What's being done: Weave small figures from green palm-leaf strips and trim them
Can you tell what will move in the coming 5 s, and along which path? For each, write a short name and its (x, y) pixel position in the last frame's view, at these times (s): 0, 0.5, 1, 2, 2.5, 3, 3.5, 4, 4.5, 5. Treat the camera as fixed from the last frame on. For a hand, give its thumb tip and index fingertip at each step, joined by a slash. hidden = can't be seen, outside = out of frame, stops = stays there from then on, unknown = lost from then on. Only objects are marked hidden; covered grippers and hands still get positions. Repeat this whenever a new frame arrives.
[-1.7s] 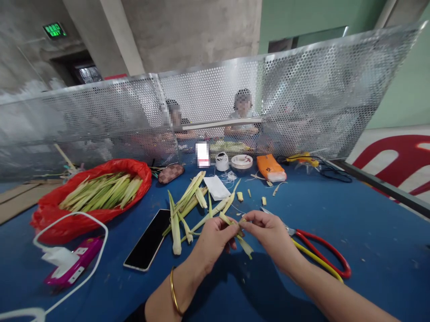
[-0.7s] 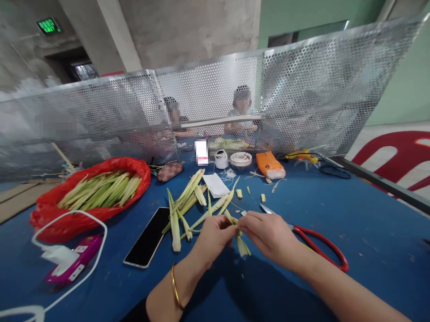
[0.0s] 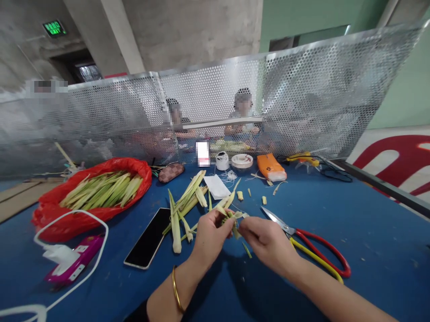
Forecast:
woven green palm-leaf figure tied with thin string: (234, 223) (246, 236) (234, 220) (249, 240) (235, 222) (233, 220) (249, 241) (234, 222) (234, 223) (235, 228)
left hand: (236, 219)/(235, 217) (251, 239)/(241, 234) (238, 219)/(232, 218) (257, 242)/(249, 238) (234, 217)/(231, 216) (241, 224)/(239, 223) (259, 244)/(248, 238) (239, 218)/(238, 220) (244, 223)/(242, 227) (236, 219)/(233, 217)
right hand: (244, 228)/(245, 239) (243, 221)/(251, 227) (242, 229)/(241, 240) (251, 216)/(253, 225) (247, 226)/(248, 236) (243, 233)/(246, 248) (246, 217)/(250, 224) (245, 227)/(246, 237) (241, 226)/(246, 237) (240, 223)/(238, 223)

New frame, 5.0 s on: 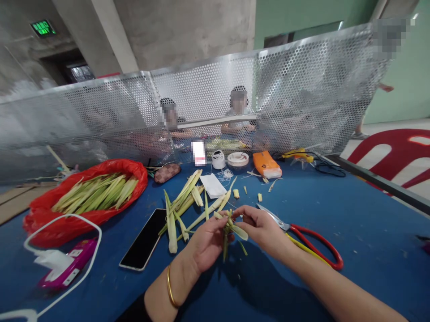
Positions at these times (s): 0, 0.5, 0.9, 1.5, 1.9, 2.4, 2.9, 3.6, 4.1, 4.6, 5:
woven green palm-leaf figure tied with thin string: (229, 226) (231, 234) (226, 247) (217, 273) (215, 270) (214, 278) (211, 278) (212, 275) (216, 275) (216, 273) (222, 274)
left hand: (230, 218)/(228, 215) (236, 221)/(233, 225) (225, 236)/(229, 241) (211, 263)/(217, 252) (217, 276)/(209, 275) (207, 258)/(198, 270) (205, 259)/(206, 258) (201, 232)/(201, 224) (213, 258)/(215, 259) (214, 258)/(217, 261) (222, 252)/(220, 252)
right hand: (234, 221)/(233, 221) (236, 228)/(239, 234) (230, 244)/(238, 250) (222, 259)/(225, 268) (224, 263)/(222, 272) (225, 265)/(221, 272) (222, 263)/(217, 261) (214, 253)/(218, 259) (212, 250)/(216, 256) (220, 234)/(220, 237) (221, 233)/(219, 236)

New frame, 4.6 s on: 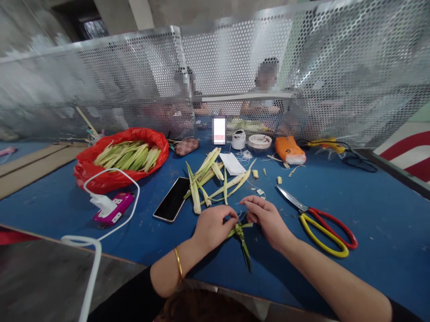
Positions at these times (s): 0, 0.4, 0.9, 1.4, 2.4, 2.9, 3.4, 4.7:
woven green palm-leaf figure tied with thin string: (239, 231) (244, 232) (255, 219) stops
left hand: (236, 220)/(238, 222) (244, 216)/(241, 217) (251, 214)/(254, 210) (259, 213)/(255, 214) (261, 215)/(251, 210) (261, 216)/(251, 212) (262, 211)/(251, 209) (254, 213)/(255, 205)
right hand: (245, 201)/(243, 204) (247, 200)/(243, 203) (251, 195)/(244, 199) (262, 193)/(254, 180) (259, 212)/(255, 218) (268, 208)/(264, 212) (269, 214)/(264, 217) (264, 208)/(256, 207)

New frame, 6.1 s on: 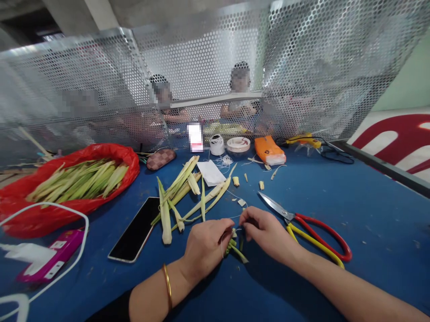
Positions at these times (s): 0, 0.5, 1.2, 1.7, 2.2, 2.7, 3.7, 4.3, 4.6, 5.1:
woven green palm-leaf figure tied with thin string: (232, 244) (232, 244) (232, 243) (232, 244) (232, 247) (227, 249) (223, 252) (223, 254) (224, 255) (229, 254)
left hand: (229, 231)/(233, 229) (229, 230)/(234, 229) (228, 230)/(234, 228) (228, 230)/(234, 228) (230, 233)/(234, 229) (225, 235)/(225, 240) (219, 237)/(214, 239) (232, 234)/(225, 237) (231, 233)/(228, 238) (230, 234)/(228, 240)
right hand: (248, 227)/(241, 228) (238, 230)/(235, 236) (246, 229)/(238, 225) (244, 228)/(243, 233) (240, 231)/(238, 239) (238, 240)/(238, 249) (248, 251)/(241, 256) (238, 237)/(245, 242) (231, 231)/(238, 241) (235, 233)/(241, 244)

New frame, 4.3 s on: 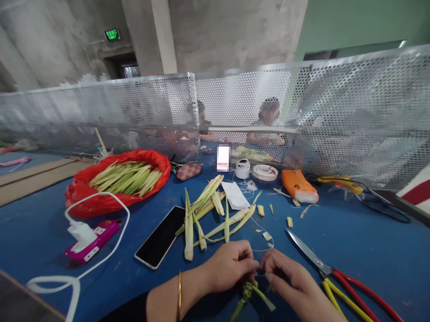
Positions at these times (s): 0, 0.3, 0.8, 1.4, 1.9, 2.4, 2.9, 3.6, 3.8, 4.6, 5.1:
woven green palm-leaf figure tied with thin string: (248, 288) (249, 290) (254, 290) (253, 288) (255, 290) (257, 288) (256, 281) (257, 284) (257, 283) (255, 275) (257, 273)
left hand: (259, 266)/(250, 268) (258, 266)/(254, 271) (257, 266)/(254, 273) (258, 267)/(260, 271) (261, 271)/(260, 274) (262, 269)/(258, 269) (265, 264)/(255, 260) (261, 274)/(256, 270) (252, 269)/(256, 272) (254, 258)/(255, 263) (254, 259)/(255, 265)
right hand: (266, 272)/(274, 281) (260, 263)/(265, 277) (262, 267)/(268, 282) (261, 259)/(268, 273) (275, 242)/(277, 251) (269, 262)/(261, 259) (267, 266)/(269, 279) (271, 264)/(257, 252) (271, 268)/(254, 262) (265, 265)/(254, 262) (266, 261)/(260, 259)

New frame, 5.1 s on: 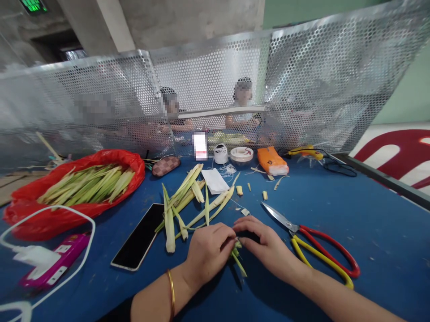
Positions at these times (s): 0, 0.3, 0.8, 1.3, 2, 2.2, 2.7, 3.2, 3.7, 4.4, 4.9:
woven green palm-leaf figure tied with thin string: (235, 250) (236, 251) (235, 251) (235, 250) (230, 249) (230, 250) (231, 257) (235, 248) (242, 230) (228, 230) (222, 223)
left hand: (232, 239)/(234, 243) (232, 239)/(234, 243) (232, 240)/(233, 244) (232, 238)/(232, 243) (226, 232)/(226, 238) (223, 231)/(223, 236) (231, 234)/(231, 241) (235, 233)/(234, 239) (243, 224)/(239, 218) (235, 225)/(236, 232) (230, 218)/(230, 227)
right hand: (243, 238)/(237, 238) (243, 234)/(238, 231) (245, 234)/(252, 242) (240, 233)/(244, 241) (241, 236)/(246, 250) (242, 244)/(248, 256) (244, 246)/(250, 256) (239, 241)/(242, 247) (249, 221)/(252, 234) (260, 202)/(260, 209) (323, 251)/(299, 221)

